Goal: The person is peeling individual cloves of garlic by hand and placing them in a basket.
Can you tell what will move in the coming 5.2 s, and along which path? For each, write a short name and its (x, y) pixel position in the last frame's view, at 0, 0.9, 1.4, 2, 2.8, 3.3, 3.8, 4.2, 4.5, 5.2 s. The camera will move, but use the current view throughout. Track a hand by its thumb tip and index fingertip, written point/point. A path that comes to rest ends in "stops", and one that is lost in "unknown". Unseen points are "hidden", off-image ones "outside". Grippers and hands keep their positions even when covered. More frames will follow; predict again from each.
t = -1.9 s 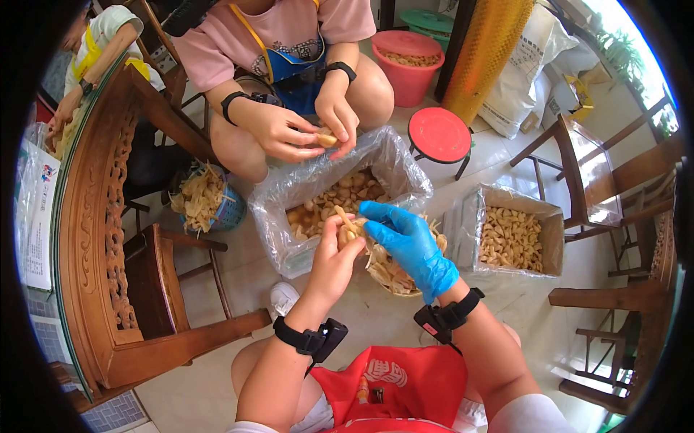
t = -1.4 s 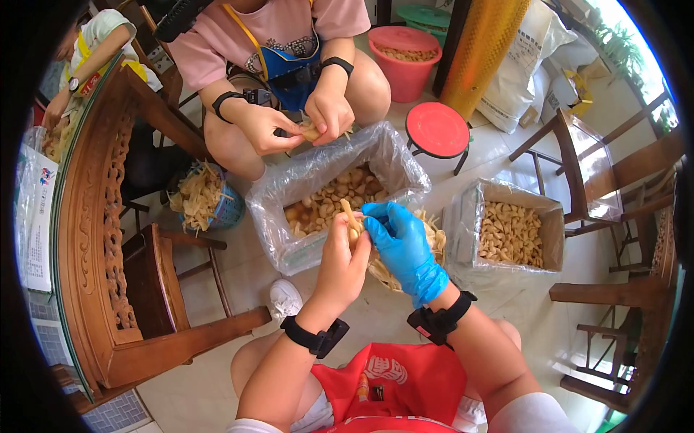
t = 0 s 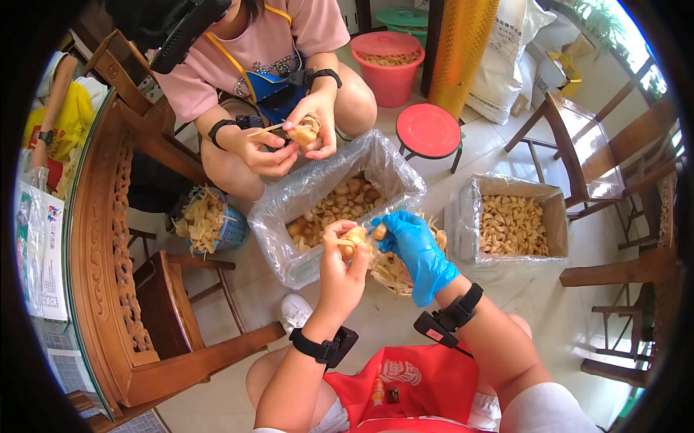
garlic bulb with stem: (351, 241) (319, 233) (316, 232) (333, 232) (352, 233) (347, 233) (329, 229) (319, 230) (327, 228) (352, 236)
garlic clove: (378, 232) (371, 238) (365, 240) hidden hidden hidden hidden hidden hidden hidden
left hand: (365, 246)/(355, 225) (333, 235)/(319, 218) (326, 232)/(315, 216) (341, 234)/(330, 213) (364, 241)/(358, 220) (355, 239)/(351, 217) (338, 233)/(337, 213) (320, 230)/(318, 216) (322, 230)/(323, 216) (357, 244)/(350, 226)
right hand: (386, 218)/(379, 224) (383, 237)/(368, 234) (366, 243)/(365, 240) (369, 226)/(371, 200) (377, 215)/(370, 220) (379, 222)/(368, 223) (385, 228)/(373, 221) (386, 243)/(389, 226) (366, 229)/(366, 207) (366, 241)/(363, 225)

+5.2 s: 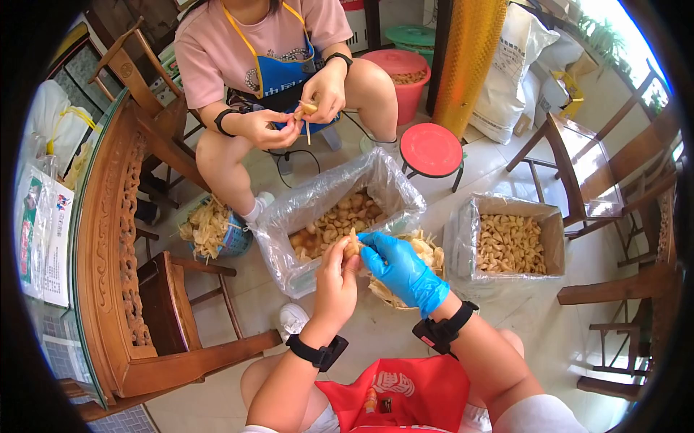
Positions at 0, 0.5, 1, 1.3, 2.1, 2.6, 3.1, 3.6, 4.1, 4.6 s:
garlic bulb with stem: (352, 248) (349, 247) (340, 243) (340, 237) (356, 248) (345, 243) (330, 243) (340, 245) (339, 244) (332, 240)
left hand: (356, 257)/(350, 239) (352, 255)/(347, 238) (339, 244)/(341, 230) (342, 245)/(342, 231) (353, 252)/(350, 240) (346, 248)/(342, 237) (329, 243)/(332, 232) (339, 246)/(340, 233) (337, 246)/(340, 234) (328, 242)/(331, 229)
right hand: (365, 253)/(363, 239) (368, 256)/(358, 238) (365, 259)/(353, 236) (351, 257)/(353, 235) (367, 252)/(362, 249) (373, 248)/(366, 246) (375, 244)/(367, 234) (372, 249)/(364, 237) (379, 246)/(377, 239) (379, 240)/(377, 236)

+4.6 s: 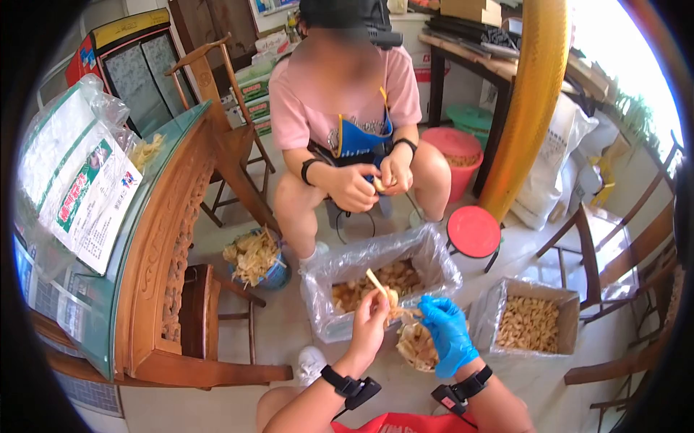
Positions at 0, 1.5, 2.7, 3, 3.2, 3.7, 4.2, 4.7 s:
garlic bulb with stem: (387, 298) (398, 300) (391, 297) (390, 297) (392, 299) (396, 307) stops
garlic clove: hidden hidden (427, 299) (417, 288) (411, 281) hidden hidden hidden
left hand: (385, 299)/(388, 288) (400, 308)/(398, 294) (389, 297)/(391, 286) (386, 298)/(386, 287) (395, 306)/(391, 289) (398, 315)/(396, 300) (404, 312)/(404, 297) (406, 308)/(413, 297)
right hand: (427, 304)/(424, 301) (407, 307)/(408, 289) (436, 293)/(435, 290) (433, 302)/(434, 301) (424, 292)/(425, 282) (407, 310)/(404, 297) (415, 304)/(414, 295) (414, 315)/(411, 306)

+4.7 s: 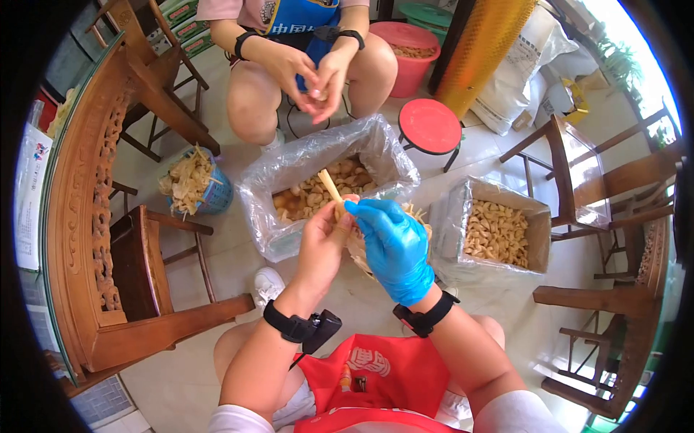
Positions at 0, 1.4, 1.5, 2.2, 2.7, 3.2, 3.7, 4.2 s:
garlic bulb with stem: (344, 210) (339, 219) (338, 220) (308, 209) (320, 207) (334, 209) (331, 208) (309, 199)
garlic clove: hidden (376, 216) (379, 219) (385, 236) (339, 184) hidden hidden hidden
left hand: (351, 213)/(359, 197) (353, 226)/(353, 206) (351, 228)/(354, 210) (314, 212)/(315, 194) (327, 207)/(329, 199) (342, 213)/(343, 206) (338, 208)/(344, 209) (311, 199)/(316, 195)
right hand: (362, 221)/(356, 209) (387, 200)/(373, 194) (388, 199)/(372, 195) (375, 222)/(368, 214) (392, 173)/(387, 157) (352, 215)/(352, 199) (354, 228)/(351, 216) (384, 192)/(385, 192)

